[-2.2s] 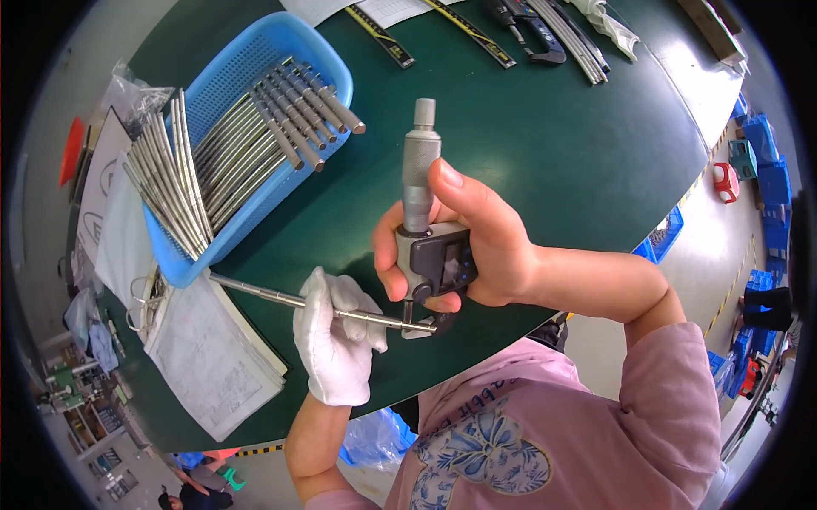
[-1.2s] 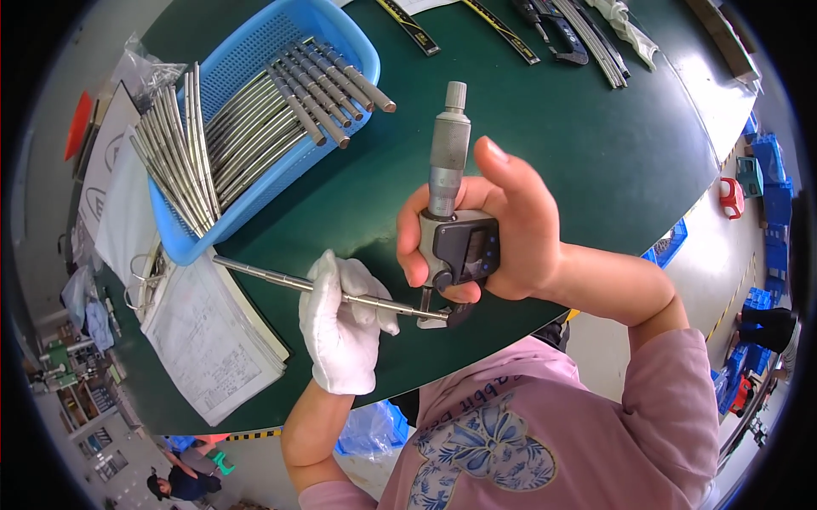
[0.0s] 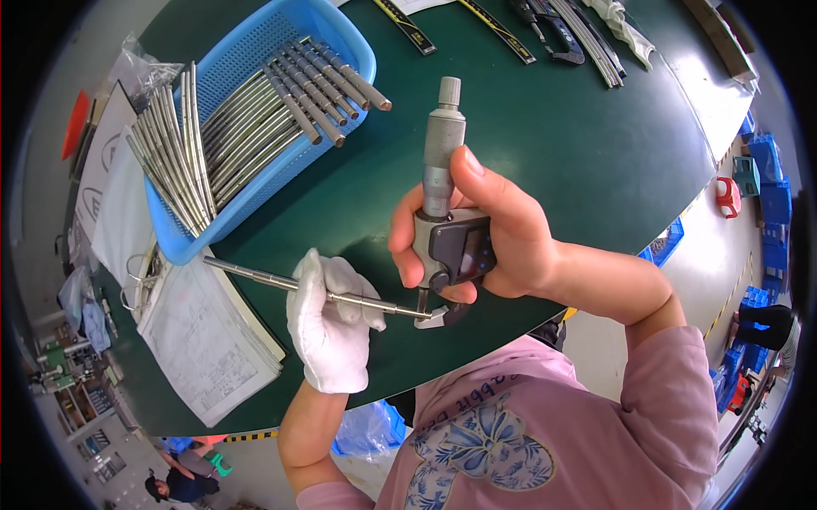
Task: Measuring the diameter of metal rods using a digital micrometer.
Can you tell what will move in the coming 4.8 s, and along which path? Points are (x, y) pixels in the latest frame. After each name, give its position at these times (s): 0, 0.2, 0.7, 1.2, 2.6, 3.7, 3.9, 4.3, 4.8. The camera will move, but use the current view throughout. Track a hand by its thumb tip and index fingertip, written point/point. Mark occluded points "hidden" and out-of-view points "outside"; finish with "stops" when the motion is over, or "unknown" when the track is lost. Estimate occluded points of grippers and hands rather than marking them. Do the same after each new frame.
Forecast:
digital micrometer: (447, 229) (449, 227) (446, 229) (486, 151) (452, 211) (443, 218) (447, 207) (441, 221) (437, 232)
stepped steel rod: (315, 291) (315, 289) (313, 292) (265, 324) (121, 166) (203, 139) stops
stepped steel rod: (290, 102) (290, 102) (290, 102) (290, 102) (290, 102) (244, 98) (167, 119) (379, 322) (388, 321)
left hand: (300, 259)/(337, 297) (296, 258)/(332, 295) (296, 259)/(333, 295) (258, 302)/(295, 293) (117, 148)/(114, 116) (263, 81)/(267, 102) (199, 154)/(226, 164) (384, 327)/(361, 311) (384, 329)/(373, 303)
right hand: (464, 138)/(401, 248) (466, 134)/(394, 242) (462, 135)/(406, 245) (513, 86)/(437, 141) (475, 137)/(420, 197) (459, 143)/(401, 217) (471, 126)/(406, 202) (444, 136)/(401, 229) (438, 153)/(398, 248)

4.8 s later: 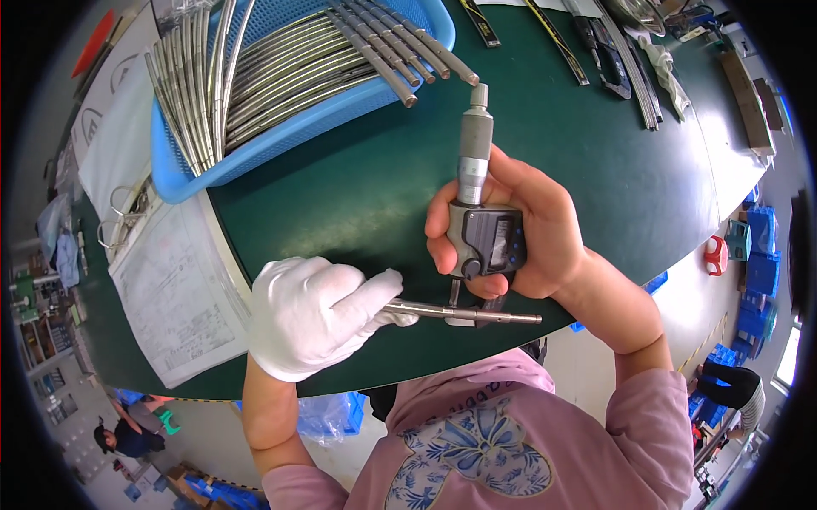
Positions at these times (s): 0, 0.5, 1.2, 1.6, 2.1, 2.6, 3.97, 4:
digital micrometer: (480, 223) (502, 209) (492, 224) (474, 238) stops
stepped steel rod: (398, 307) (353, 295) (356, 299) (363, 303) (350, 307) stops
left hand: (389, 315)/(387, 285) (340, 299)/(334, 272) (343, 302)/(339, 279) (396, 313)/(389, 291) (391, 320)/(395, 293) (391, 319)/(395, 292) (384, 317)/(389, 291) (383, 316)/(388, 291)
right hand: (496, 143)/(437, 231) (520, 127)/(454, 213) (506, 136)/(451, 238) (479, 154)/(430, 254) (492, 151)/(435, 254) (480, 156)/(432, 255) (485, 153)/(429, 253) (487, 152)/(429, 252)

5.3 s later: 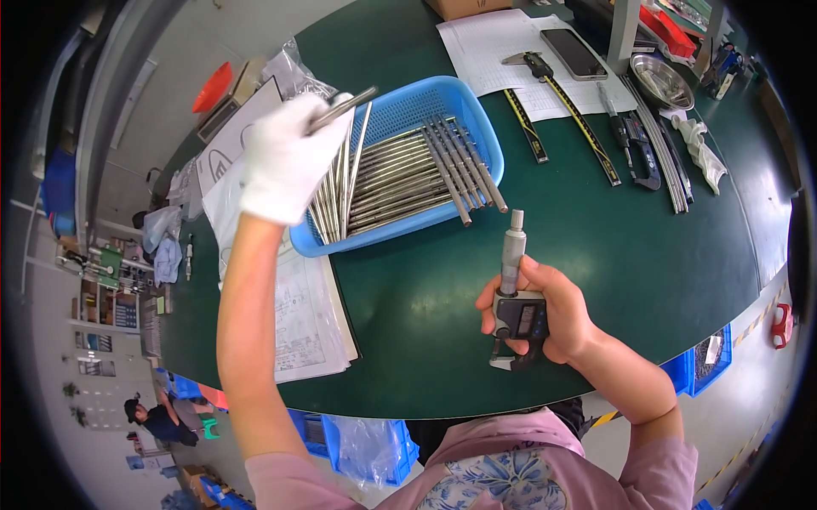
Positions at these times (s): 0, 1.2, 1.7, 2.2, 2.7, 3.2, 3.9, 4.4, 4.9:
digital micrometer: (514, 306) (509, 310) (506, 312) (506, 315) (498, 318) (505, 311) (514, 301) (535, 288) (533, 292)
stepped steel rod: (306, 127) (441, 118) (383, 143) (339, 163) (337, 160) hidden hidden hidden hidden
stepped steel rod: (446, 175) (446, 175) (446, 175) (446, 175) (446, 175) (443, 174) (320, 233) (406, 310) (413, 310)
left hand: (323, 112)/(314, 131) (479, 102)/(451, 103) (402, 174)/(392, 169) (340, 197)/(361, 174) (368, 197)/(369, 195) (422, 166)/(422, 156) (286, 223)/(312, 225) (386, 296)/(409, 300) (398, 296)/(418, 303)
right hand: (528, 255)/(484, 305) (506, 282)/(482, 308) (503, 287)/(479, 313) (501, 291)/(480, 312) (496, 302)/(475, 320) unknown

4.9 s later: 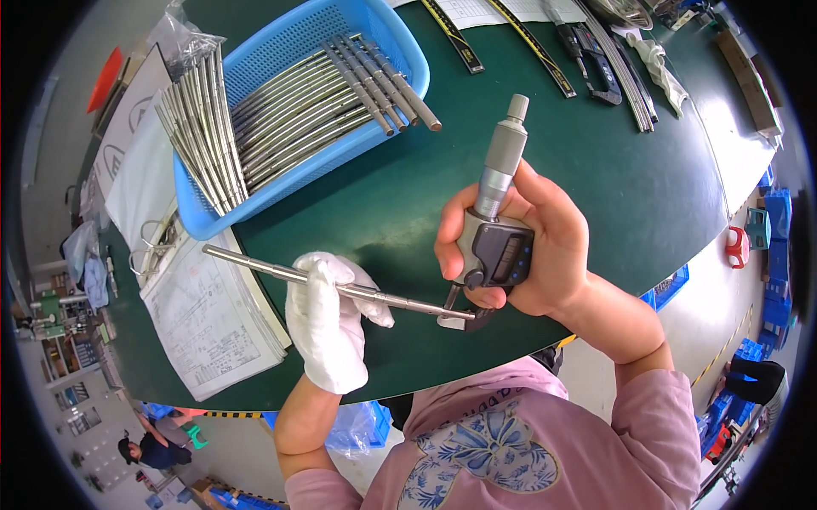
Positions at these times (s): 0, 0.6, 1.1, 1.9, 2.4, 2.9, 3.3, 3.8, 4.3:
stepped steel rod: (334, 286) (344, 286) (340, 287) (338, 290) (337, 290) (327, 289) (331, 288) (262, 302) (148, 160)
left hand: (312, 270)/(342, 271) (307, 268)/(340, 272) (305, 268)/(336, 272) (297, 268)/(326, 276) (303, 266)/(326, 280) (294, 265)/(319, 276) (290, 266)/(320, 274) (237, 274)/(268, 276) (195, 85)/(197, 74)

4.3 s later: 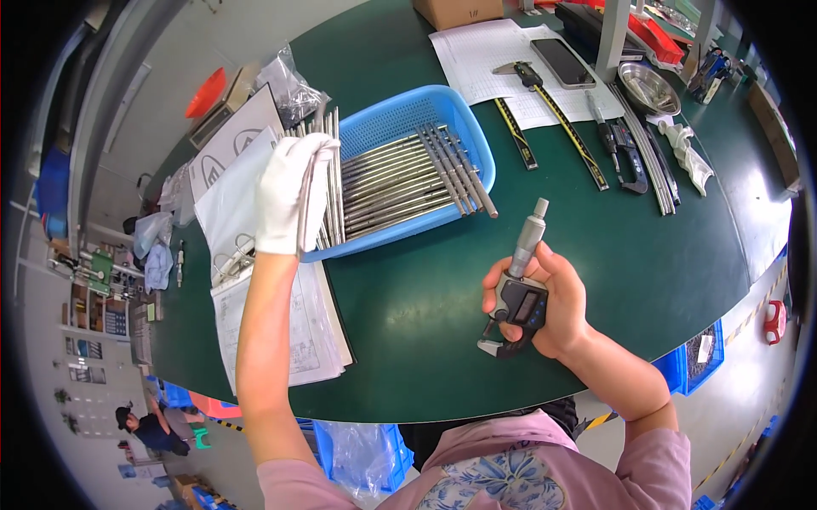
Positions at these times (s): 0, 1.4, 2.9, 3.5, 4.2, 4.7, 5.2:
stepped steel rod: (442, 171) (373, 182) (405, 317) (408, 320) (403, 317) stops
left hand: (331, 146)/(333, 138) (375, 163)/(382, 147) (437, 329)/(426, 321) (437, 329)/(425, 322) (430, 325)/(417, 320) (426, 327)/(413, 320) (420, 325)/(409, 320)
right hand: (546, 239)/(492, 282) (527, 264)/(485, 286) (552, 233)/(494, 285) (544, 233)/(492, 286) stops

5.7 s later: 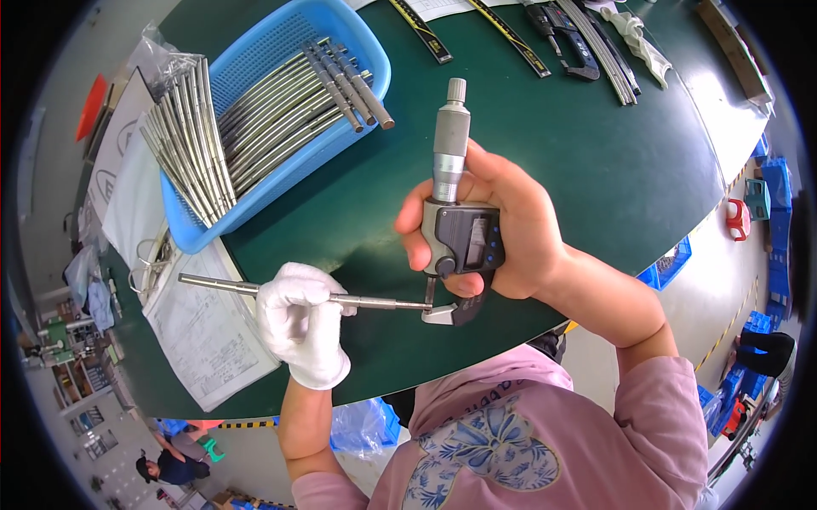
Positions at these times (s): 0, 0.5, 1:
stepped steel rod: (303, 295) (302, 294) (287, 287)
right hand: (471, 135)/(410, 228) (473, 135)/(418, 236) (481, 129)/(429, 196)

